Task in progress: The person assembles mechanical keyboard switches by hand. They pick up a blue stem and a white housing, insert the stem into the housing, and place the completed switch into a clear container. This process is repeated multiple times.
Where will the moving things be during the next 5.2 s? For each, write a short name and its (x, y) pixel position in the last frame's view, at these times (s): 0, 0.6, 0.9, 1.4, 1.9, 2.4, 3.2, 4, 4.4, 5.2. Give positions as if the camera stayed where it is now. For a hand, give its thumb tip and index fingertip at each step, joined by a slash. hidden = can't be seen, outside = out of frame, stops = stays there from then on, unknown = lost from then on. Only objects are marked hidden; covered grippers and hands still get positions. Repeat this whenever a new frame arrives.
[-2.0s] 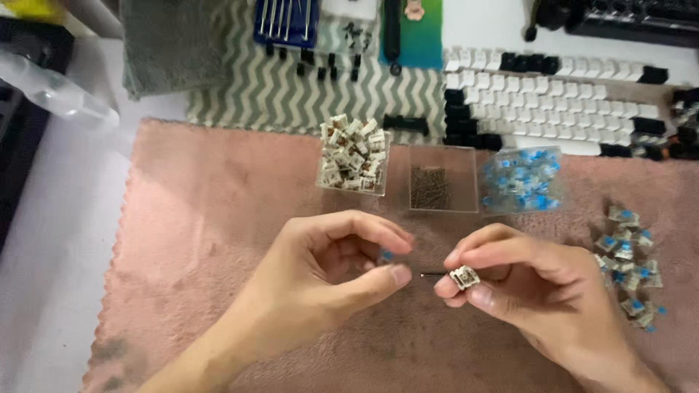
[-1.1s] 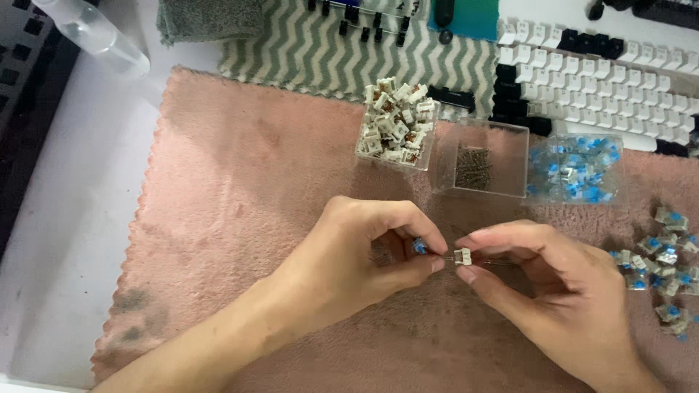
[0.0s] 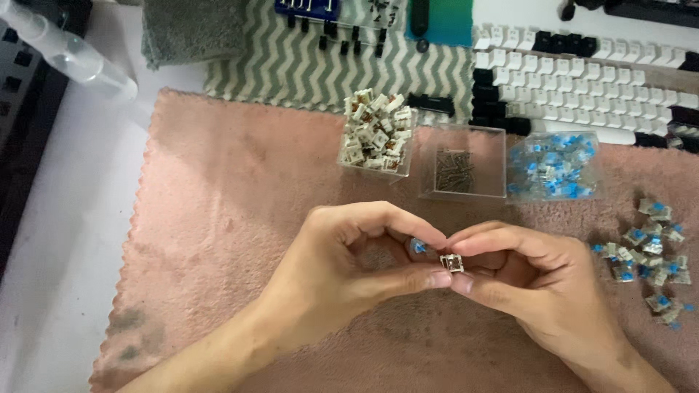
white switch housing: (452, 263) (475, 258) (482, 260) (485, 263) (483, 264) (485, 272) (475, 276) (483, 289) (487, 288) (489, 303)
blue stem in clear switch top: (419, 248) (436, 239) (438, 239) (440, 241) (443, 247) (458, 267) (465, 273) (468, 286) (474, 283) (475, 294)
left hand: (448, 280)/(446, 251) (423, 238)/(449, 229) (423, 244)/(445, 219) (426, 235)/(449, 226) (439, 270)/(455, 238) (456, 289)/(473, 252) (467, 292)/(482, 266) (459, 308)/(467, 287) (462, 296)/(475, 283) (462, 299)/(465, 302)
right hand: (456, 288)/(456, 256) (478, 280)/(479, 249) (486, 281)/(485, 247) (491, 284)/(492, 250) (486, 286)/(490, 251) (481, 286)/(490, 258) (474, 285)/(492, 257) (479, 303)/(498, 285) (474, 300)/(502, 285) (468, 313)/(502, 304)

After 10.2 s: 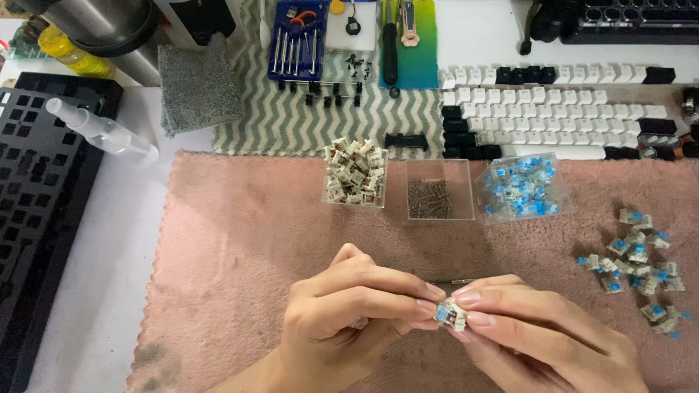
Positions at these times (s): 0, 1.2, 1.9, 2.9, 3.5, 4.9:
white switch housing: (458, 318) (457, 319) (456, 318) (447, 317) (448, 330) (453, 302)
blue stem in clear switch top: (442, 313) (443, 313) (445, 314) (433, 315) (436, 330) (450, 317)
left hand: (422, 310)/(431, 315) (419, 313)/(429, 314) (425, 314)/(434, 319) (431, 321)/(433, 300) (433, 340)/(438, 316) (436, 318)/(441, 291)
right hand: (452, 330)/(467, 319) (448, 331)/(469, 321) (450, 333)/(467, 318) (454, 339)/(460, 323) (471, 356)/(464, 334) (465, 322)/(465, 299)

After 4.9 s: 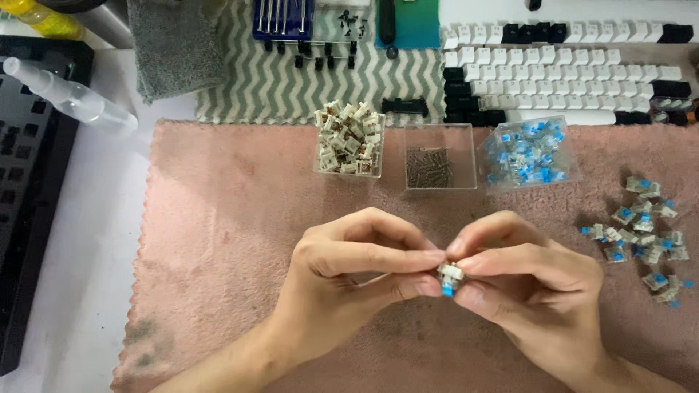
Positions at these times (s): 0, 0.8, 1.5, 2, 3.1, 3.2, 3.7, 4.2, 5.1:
white switch housing: (451, 273) (448, 295) (435, 274) (686, 225) outside outside outside hidden hidden
blue stem in clear switch top: (448, 288) (446, 308) (447, 277) hidden outside outside outside hidden hidden
left hand: (433, 290)/(439, 262) (413, 301)/(433, 293) (423, 295)/(424, 280) (438, 270)/(425, 266) (430, 263)/(421, 262) (428, 264)/(422, 264) (443, 274)/(432, 276) (435, 276)/(431, 274) (420, 271)/(424, 235)
right hand: (463, 293)/(464, 270) (466, 309)/(468, 294) (445, 307)/(436, 262) outside/(682, 204) outside outside outside (622, 180)/(606, 160) (506, 227)/(484, 209)

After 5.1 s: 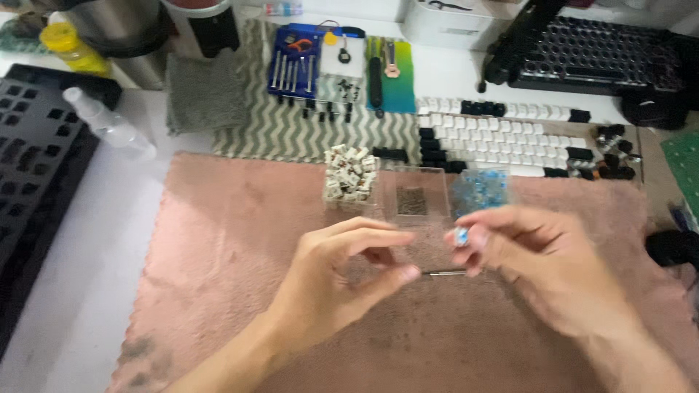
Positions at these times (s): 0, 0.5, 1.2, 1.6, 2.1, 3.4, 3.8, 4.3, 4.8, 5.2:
blue stem in clear switch top: (462, 236) (402, 245) (393, 237) (396, 241) (400, 247) (377, 211) (384, 217) (392, 225) (383, 221) (381, 221)
white switch housing: hidden hidden hidden hidden (422, 251) (398, 287) (398, 287) (398, 287) (396, 288) (390, 295)
left hand: (413, 273)/(416, 243) (404, 261)/(403, 237) (401, 250)/(403, 226) (394, 236)/(398, 222) (406, 265)/(415, 235) (378, 228)/(380, 200) (381, 235)/(384, 212) (384, 236)/(393, 220) (382, 233)/(385, 207) (379, 232)/(386, 210)
right hand: (473, 242)/(457, 230) (419, 241)/(406, 260) (369, 187)/(368, 185) (376, 188)/(371, 178) (429, 266)/(448, 224) (421, 251)/(418, 250) (418, 260)/(412, 253) (422, 289)/(397, 286) (410, 294)/(403, 278) (407, 302)/(390, 282)

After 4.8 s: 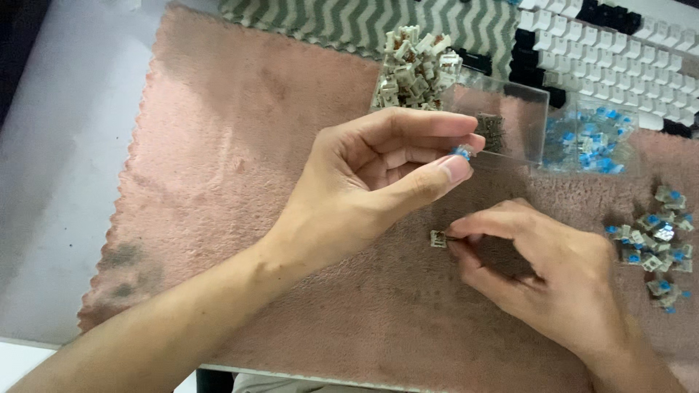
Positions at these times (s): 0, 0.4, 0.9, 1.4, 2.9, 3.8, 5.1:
blue stem in clear switch top: (463, 153) (460, 151) (459, 146) (465, 146) (464, 149) (480, 157) (491, 195)
white switch housing: (438, 238) (433, 247) (436, 241) (436, 241) (436, 244) (475, 231) (521, 231)
left hand: (459, 171)/(469, 132) (456, 168)/(469, 137) (453, 168)/(467, 134) (458, 166)/(470, 139) (459, 168)/(470, 143) (472, 179)/(489, 143) (480, 214)/(494, 174)
right hand: (455, 249)/(453, 230) (454, 260)/(437, 233) (442, 303)/(428, 282) (343, 391)/(352, 376) (460, 257)/(442, 247) (479, 247)/(479, 225) (520, 252)/(526, 214)

